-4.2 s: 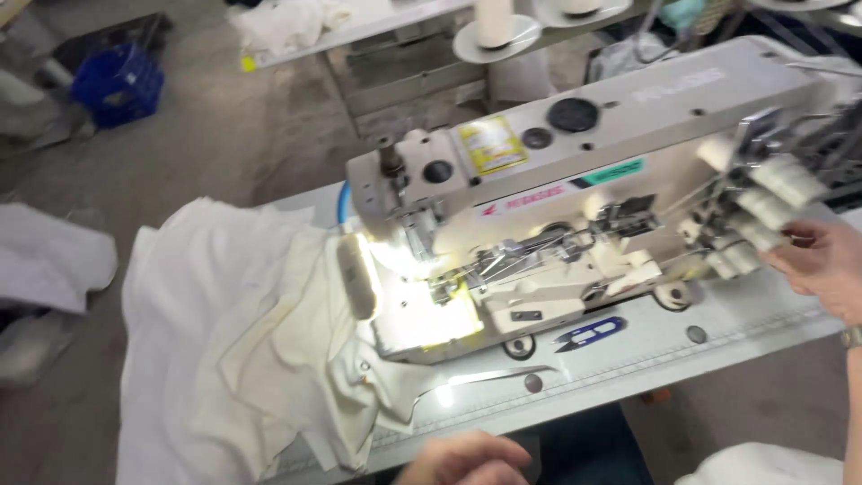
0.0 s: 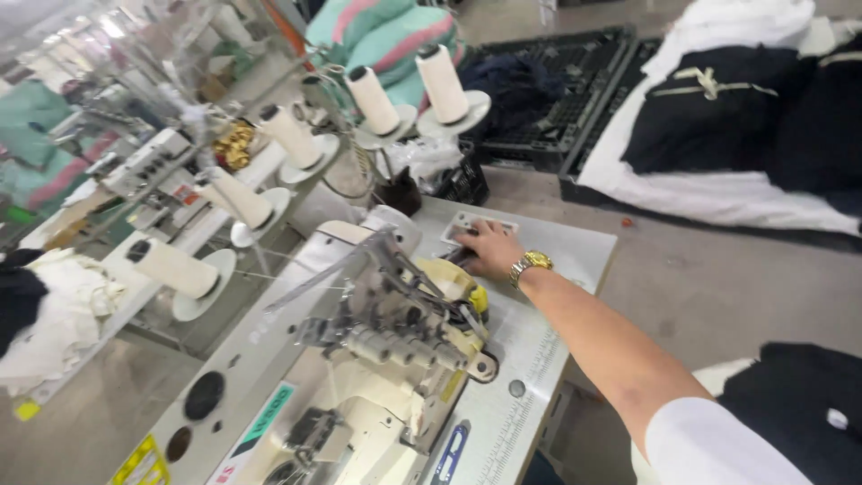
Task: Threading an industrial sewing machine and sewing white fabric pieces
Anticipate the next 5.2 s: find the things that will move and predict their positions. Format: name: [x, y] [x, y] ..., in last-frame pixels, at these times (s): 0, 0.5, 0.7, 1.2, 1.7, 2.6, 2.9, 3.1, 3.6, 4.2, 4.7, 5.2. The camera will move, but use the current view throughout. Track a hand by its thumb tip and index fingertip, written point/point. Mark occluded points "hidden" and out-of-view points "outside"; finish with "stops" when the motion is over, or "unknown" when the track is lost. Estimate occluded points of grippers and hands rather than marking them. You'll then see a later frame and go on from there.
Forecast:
brown fabric scrap with white stitching: [461, 253] [521, 218] [505, 291] outside outside outside outside outside outside outside outside outside
right hand: [467, 265]/[459, 244] [581, 197]/[556, 167] unknown

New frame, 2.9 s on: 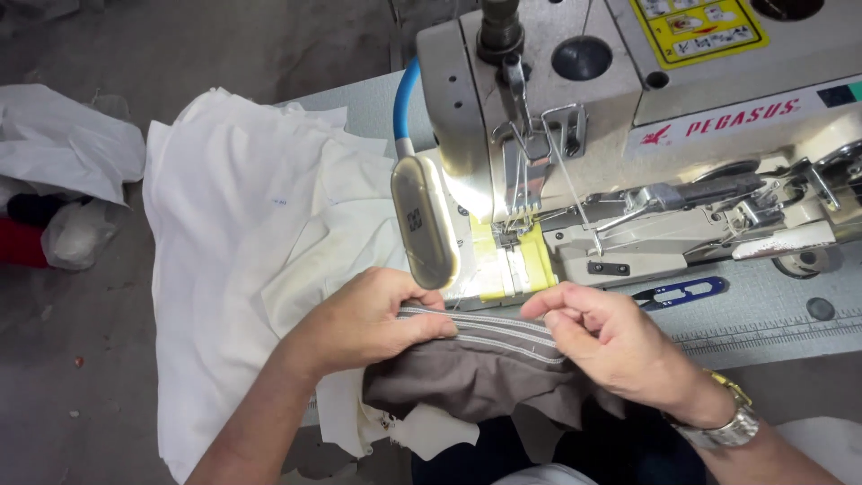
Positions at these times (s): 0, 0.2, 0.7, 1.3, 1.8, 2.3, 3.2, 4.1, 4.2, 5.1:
brown fabric scrap with white stitching: [485, 366] [496, 337] [493, 332] [498, 315] [496, 291] [502, 302] stops
left hand: [453, 323]/[443, 332] [440, 285]/[447, 286] [475, 262]/[458, 266] [478, 246]/[447, 244] [466, 189]/[420, 198] [458, 214]/[455, 200] [491, 272]/[484, 215] [487, 261]/[485, 217] [485, 261]/[482, 219] [486, 255]/[477, 218]
right hand: [545, 319]/[519, 318] [542, 331]/[522, 305] [543, 316]/[541, 315] [545, 300]/[554, 323] [548, 272]/[600, 310] [534, 280]/[530, 265] [528, 281]/[522, 254] stops

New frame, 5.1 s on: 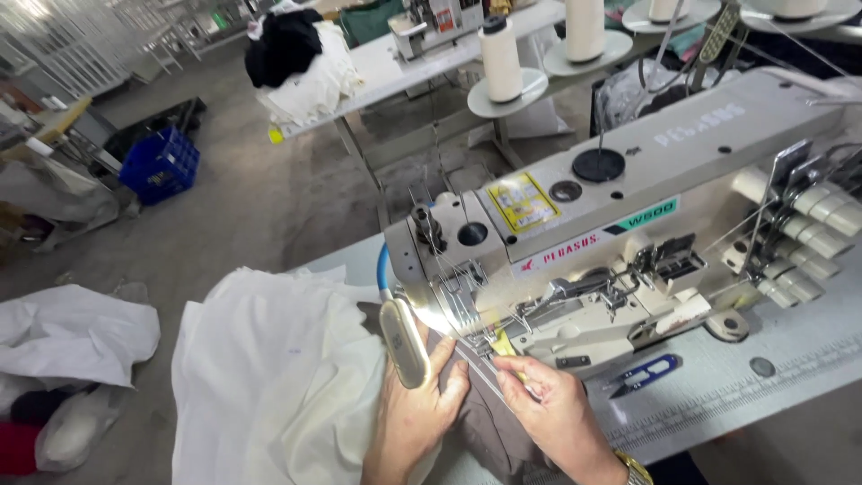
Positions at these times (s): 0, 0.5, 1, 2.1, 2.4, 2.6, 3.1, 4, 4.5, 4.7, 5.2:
brown fabric scrap with white stitching: [485, 411] [471, 384] [473, 390] [504, 426] [506, 429] [507, 431] [490, 403] [480, 403] [471, 393] [468, 389] [452, 393]
left hand: [463, 366]/[453, 338] [456, 356]/[449, 332] [449, 347]/[444, 345] [466, 335]/[471, 349] [467, 336]/[469, 348] [464, 335]/[469, 347] [460, 389]/[452, 345] [437, 381]/[456, 339] [433, 361]/[443, 347] [440, 343]/[438, 315] [445, 299]/[445, 270]

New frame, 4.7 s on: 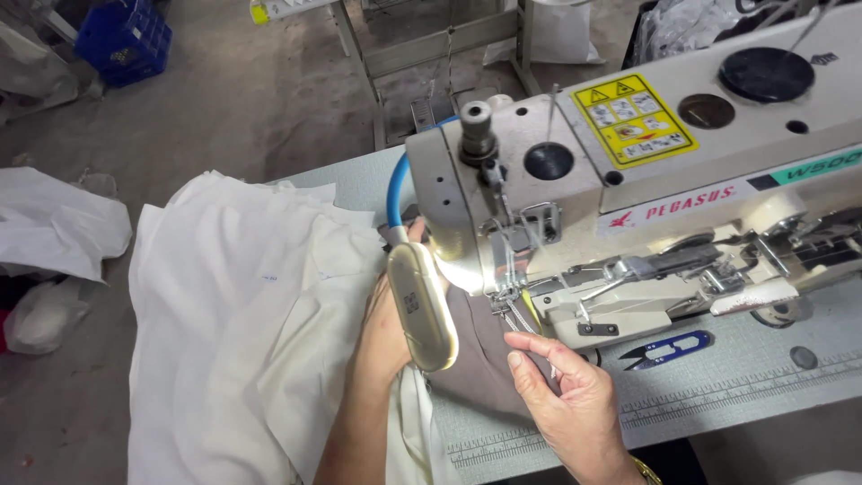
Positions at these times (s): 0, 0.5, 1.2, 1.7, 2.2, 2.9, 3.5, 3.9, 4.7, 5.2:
brown fabric scrap with white stitching: [474, 348] [453, 347] [455, 317] [438, 299] [436, 281] [413, 256] [390, 249] [378, 241] [242, 272] outside
blue thread snips: [668, 350] [668, 350] [668, 350] [668, 350] [668, 350] [666, 349] [709, 361] [596, 397] hidden hidden
left hand: [447, 291]/[448, 259] [457, 240]/[461, 204] [439, 213]/[450, 215] [430, 199]/[438, 200] [429, 188]/[433, 190] [387, 183]/[385, 187] [346, 185]/[345, 192] [331, 187]/[329, 194] [128, 238]/[125, 233] outside
right hand: [516, 362]/[509, 340] [514, 352]/[513, 333] [510, 355]/[528, 323] [504, 361]/[533, 299] [610, 371]/[612, 383] [707, 384]/[666, 341] [736, 394]/[729, 374] [590, 421]/[565, 400] unknown

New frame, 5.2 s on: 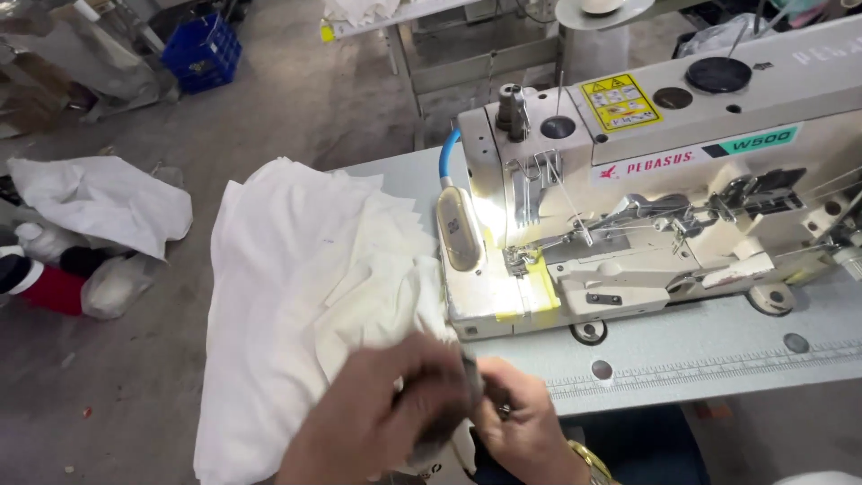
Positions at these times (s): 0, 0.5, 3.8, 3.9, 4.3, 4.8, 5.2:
brown fabric scrap with white stitching: [451, 397] [537, 424] hidden hidden hidden hidden hidden
blue thread snips: hidden [604, 378] hidden hidden [729, 327] [741, 328] [741, 328]
white garment piece with black logo: [377, 310] [377, 310] [377, 310] [377, 310] [377, 310] [416, 366] [405, 373]
left hand: [455, 377]/[468, 380] [504, 407]/[487, 346] unknown
right hand: [473, 391]/[459, 374] [571, 374]/[552, 379] outside outside [743, 350]/[738, 303] [475, 395]/[494, 360] [525, 428]/[521, 427]

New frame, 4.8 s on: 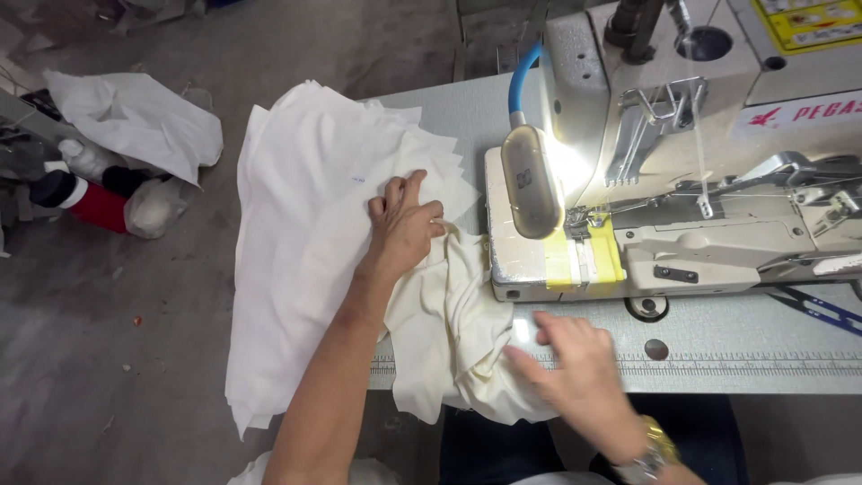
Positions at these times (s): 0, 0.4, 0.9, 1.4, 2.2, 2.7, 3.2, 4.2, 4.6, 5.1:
blue thread snips: [822, 307] [822, 307] [822, 307] [822, 307] [822, 307] [826, 313] [617, 356] [621, 339] [624, 339] [623, 346]
white garment piece with black logo: [451, 323] [448, 336] [479, 388] [481, 309] [533, 373] [529, 348] [519, 343] stops
left hand: [440, 226]/[437, 228] [344, 225]/[357, 225] [420, 284]/[425, 278] [384, 174]/[375, 177] [562, 412]/[572, 388] [523, 291]/[520, 278] [520, 295]/[527, 279] [568, 315]/[565, 292] [569, 321]/[564, 298] [575, 331]/[567, 311]
right hand: [508, 355]/[530, 319] [562, 398]/[557, 395] [583, 396]/[557, 391] [631, 275]/[620, 266] [619, 340]/[609, 323] [842, 346]/[849, 330] [578, 351]/[571, 328] [585, 340]/[573, 315] [590, 342]/[576, 317] [596, 342]/[585, 335]

